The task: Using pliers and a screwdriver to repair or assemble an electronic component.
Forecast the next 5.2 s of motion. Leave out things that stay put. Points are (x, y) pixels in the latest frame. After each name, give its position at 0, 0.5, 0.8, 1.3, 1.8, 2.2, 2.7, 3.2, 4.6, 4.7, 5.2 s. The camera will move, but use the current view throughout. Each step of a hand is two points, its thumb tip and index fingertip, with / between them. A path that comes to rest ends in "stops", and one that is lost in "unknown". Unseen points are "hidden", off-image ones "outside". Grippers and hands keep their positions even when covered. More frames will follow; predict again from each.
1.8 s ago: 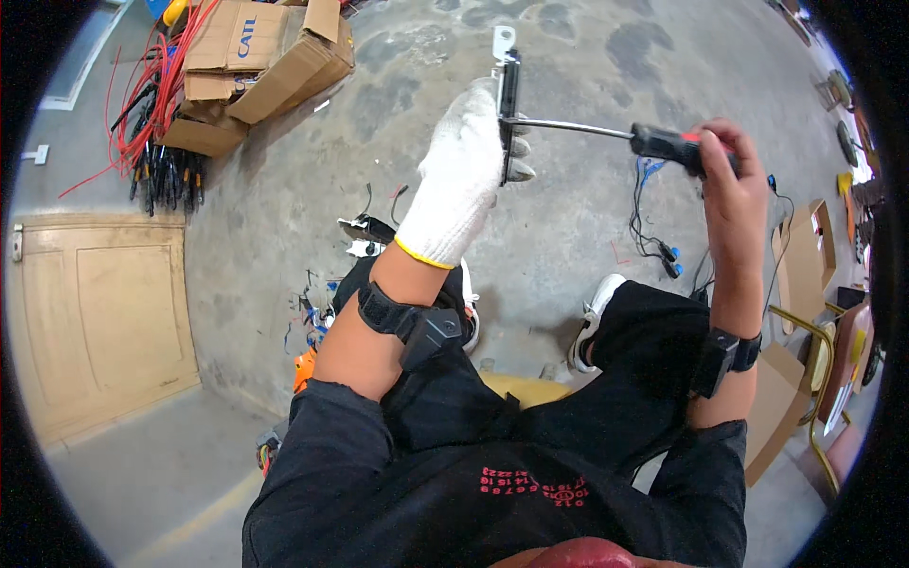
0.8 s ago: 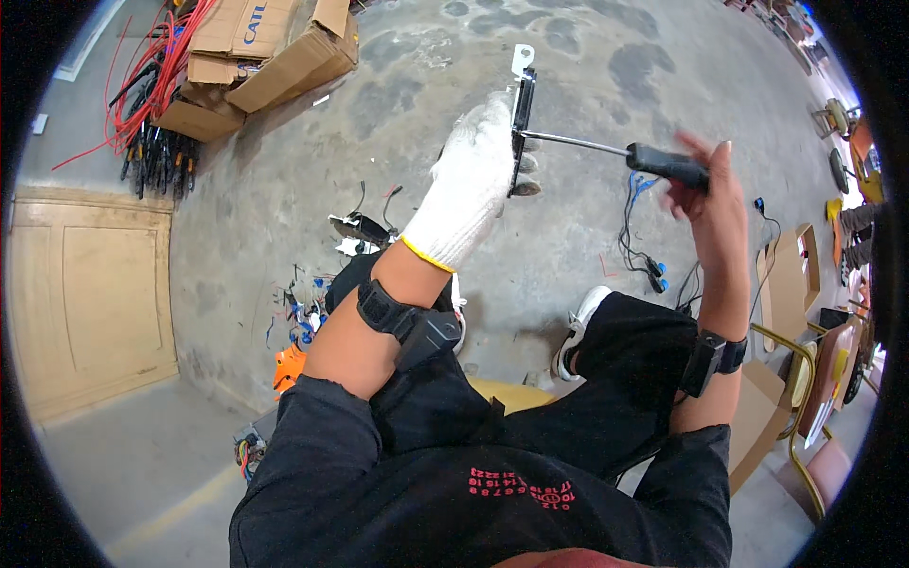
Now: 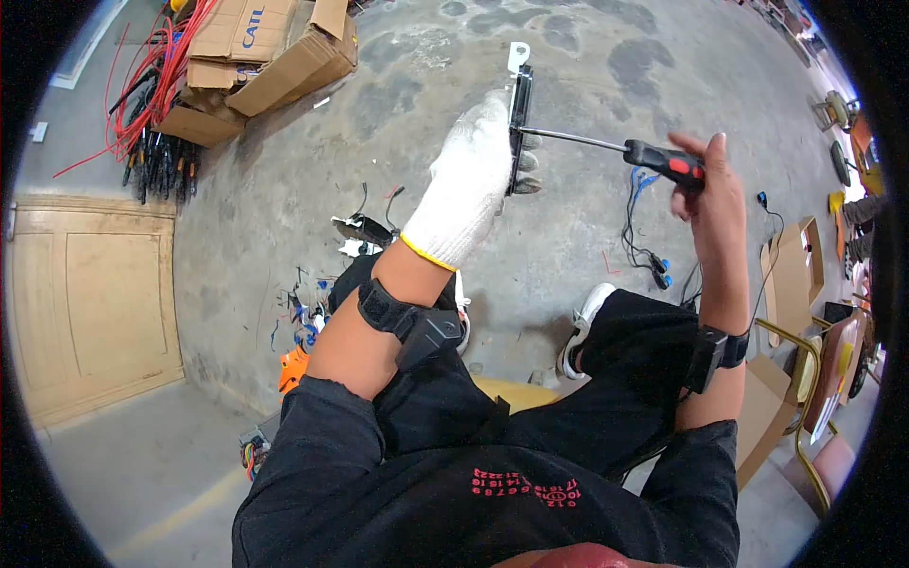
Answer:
black and red screwdriver: (639, 153) (642, 154) (638, 152) (645, 149) (673, 207) (632, 195) (626, 207) (563, 289) (646, 163) (643, 165) (652, 170)
black oval light with metal bracket: (520, 122) (514, 121) (520, 127) (529, 136) (541, 147) (574, 159) (583, 169) (482, 105) (511, 124) (522, 133) (527, 137)
right hand: (707, 139)/(681, 128) (706, 146)/(690, 121) (696, 147)/(678, 136) (699, 143)/(690, 129) (746, 155)/(733, 132) (589, 184)/(600, 155) (596, 181)/(601, 173) (554, 249)/(553, 254) (705, 135)/(685, 138) (710, 138)/(696, 137) (724, 148)/(712, 147)

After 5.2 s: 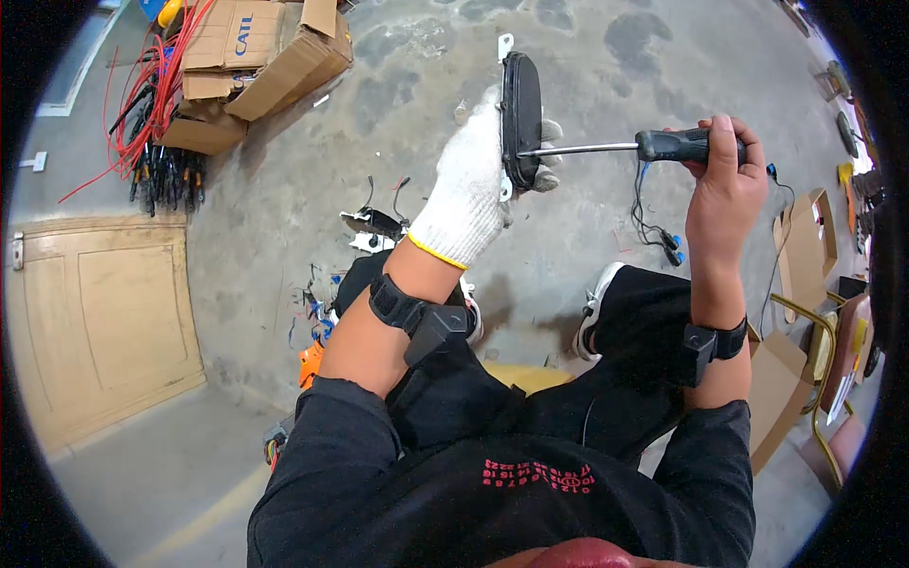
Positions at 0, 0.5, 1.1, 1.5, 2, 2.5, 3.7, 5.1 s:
black and red screwdriver: (650, 145) (631, 143) (613, 143) (615, 145) (603, 145) (604, 151) (609, 142) (607, 153)
black oval light with metal bracket: (520, 121) (501, 118) (476, 108) (482, 105) (462, 99) (466, 101) stops
left hand: (487, 92)/(534, 106) (463, 95)/(508, 99) (440, 87)/(478, 92) (450, 86)/(483, 88) (426, 89)/(460, 83) (434, 86)/(465, 83) (438, 86)/(472, 89) (434, 89)/(470, 92)
right hand: (722, 118)/(712, 118) (703, 111)/(694, 114) (709, 118)/(694, 77) (671, 113)/(656, 92) (666, 131)/(659, 91) (688, 137)/(680, 79) (699, 127)/(678, 76) (667, 124)/(648, 117)

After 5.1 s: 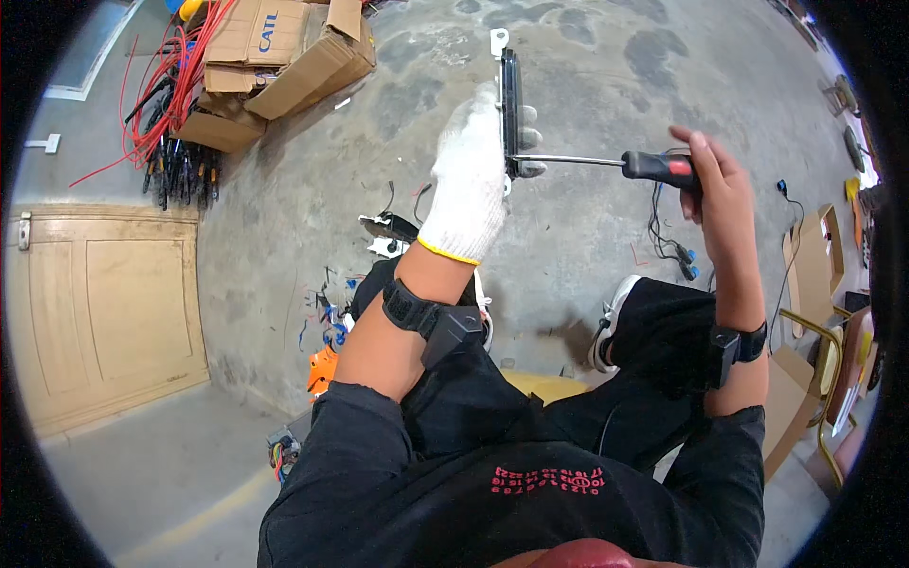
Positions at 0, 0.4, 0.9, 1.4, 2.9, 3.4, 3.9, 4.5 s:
black and red screwdriver: (638, 165) (641, 156) (660, 174) (622, 203) (597, 279) (570, 267) (634, 146) (662, 162)
black oval light with metal bracket: (508, 112) (512, 114) (509, 114) (561, 129) (508, 90) (481, 104) (494, 102) (532, 130)
left hand: (479, 92)/(510, 98) (481, 93)/(509, 95) (479, 94)/(510, 95) (546, 130)/(557, 123) (481, 73)/(515, 76) (450, 91)/(486, 93) (480, 70)/(519, 88) (527, 101)/(548, 119)
right hand: (696, 139)/(676, 132) (699, 144)/(682, 124) (729, 139)/(710, 118) (578, 200)/(584, 168) (602, 244)/(603, 250) (567, 229)/(568, 238) (658, 112)/(658, 107) (727, 131)/(719, 130)

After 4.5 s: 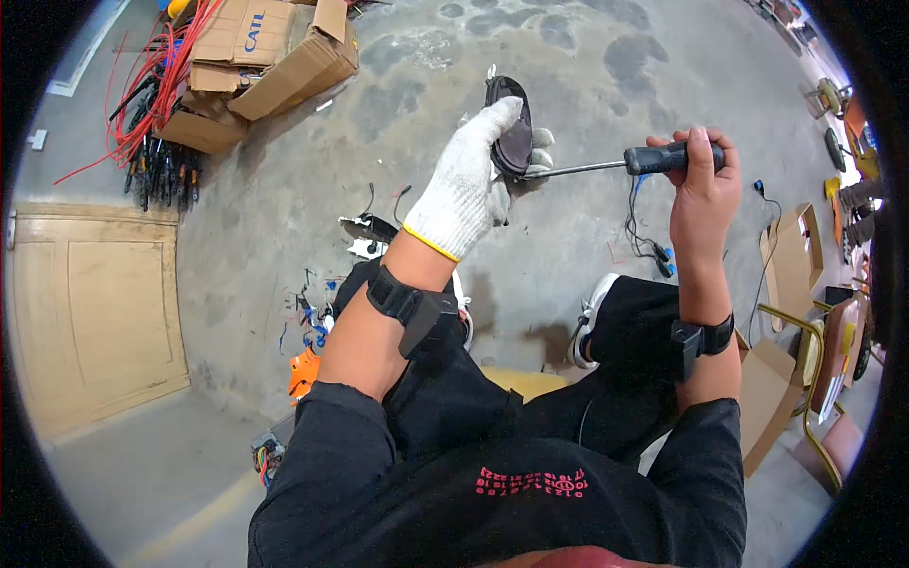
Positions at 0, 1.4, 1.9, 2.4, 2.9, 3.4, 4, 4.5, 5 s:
black and red screwdriver: (638, 160) (601, 168) (600, 174) (597, 176) (603, 171) (600, 170) (602, 177) (604, 178) (608, 170)
black oval light with metal bracket: (513, 131) (487, 92) (488, 127) stops
left hand: (509, 103)/(529, 121) (508, 102)/(499, 111) (489, 102)/(494, 111) (500, 106)/(500, 117) stops
right hand: (700, 130)/(693, 129) (650, 136)/(639, 166) (644, 146)/(636, 161) (642, 153)/(634, 155) (651, 151)/(650, 127) (661, 150)/(651, 115) (667, 133)/(647, 128) (646, 156)/(644, 144) (678, 144)/(660, 113)

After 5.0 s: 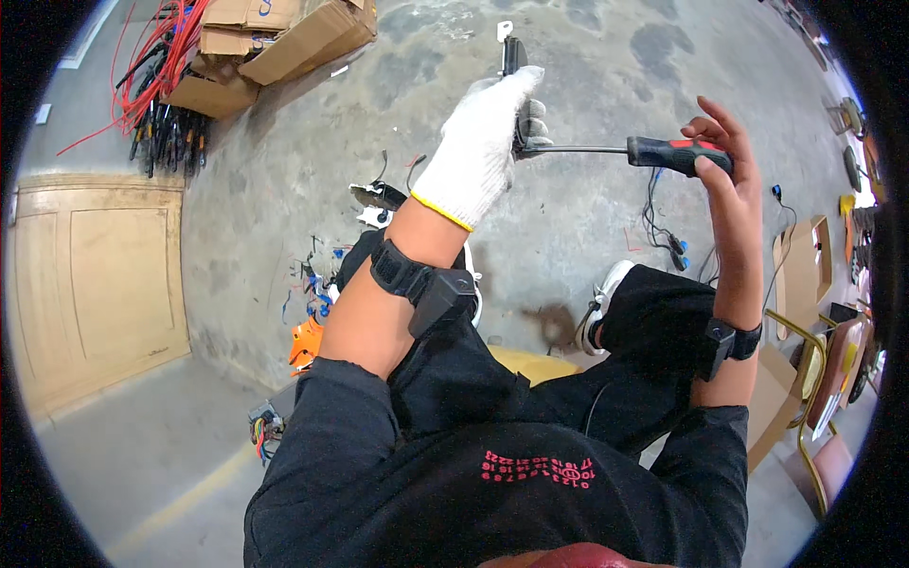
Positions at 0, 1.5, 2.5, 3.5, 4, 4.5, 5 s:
black and red screwdriver: (642, 151) (649, 151) (603, 185) (599, 215) (556, 262) (568, 242) (658, 136)
black oval light with metal bracket: (518, 92) (511, 70) (559, 126) (479, 60) (432, 63) (454, 59) (521, 85)
left hand: (530, 75)/(530, 89) (531, 76)/(534, 94) (565, 94)/(564, 120) (498, 58)/(514, 80) (449, 59)/(471, 77) (481, 67)/(497, 78) (513, 62)/(542, 83)
right hand: (717, 132)/(698, 99) (709, 129)/(700, 114) (564, 181)/(572, 163) (578, 159)/(582, 164) (552, 228)/(550, 233) (573, 207)/(574, 213) (688, 94)/(684, 92)

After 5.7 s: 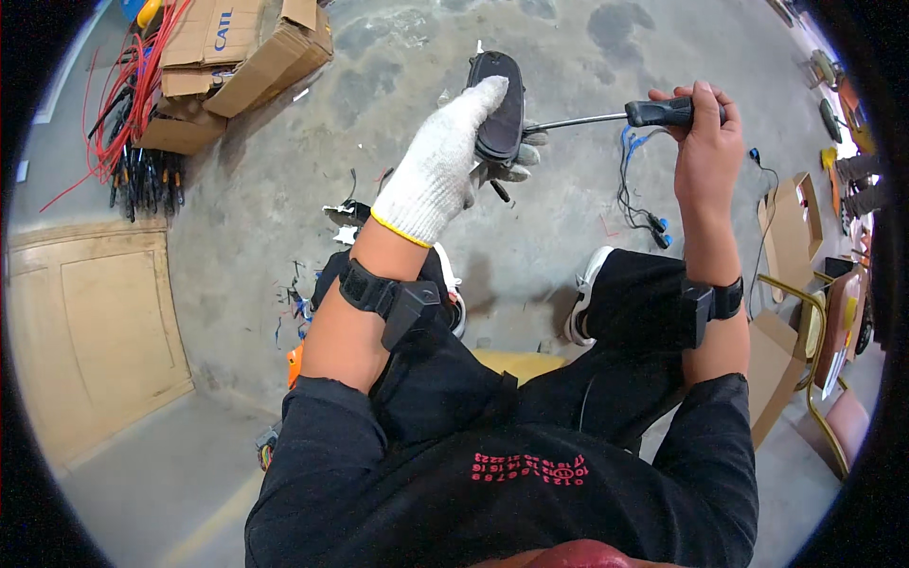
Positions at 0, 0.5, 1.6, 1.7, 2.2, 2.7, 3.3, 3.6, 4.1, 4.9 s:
black and red screwdriver: (639, 114) (605, 119) (583, 129) (584, 130) (581, 130) (588, 125) (585, 134) (586, 132) (589, 130) (594, 126)
black oval light with metal bracket: (498, 109) (480, 83) (453, 70) (453, 68) (457, 70) (461, 71) (461, 95) (464, 98) (468, 94) (474, 109)
left hand: (493, 85)/(514, 102) (500, 87)/(494, 110) (462, 77)/(460, 115) (460, 76)/(461, 116) (460, 82)/(459, 124) (462, 83)/(463, 121) (448, 75)/(464, 116) (452, 76)/(465, 117) (462, 74)/(468, 112) (459, 75)/(478, 112)
right hand: (701, 83)/(693, 85) (674, 93)/(672, 89) (642, 101)/(626, 106) (642, 95)/(622, 114) (632, 114)/(624, 107) (645, 117)/(644, 79) (633, 115)/(626, 114) (648, 102)/(631, 95) (639, 107)/(636, 95) (674, 104)/(659, 70)

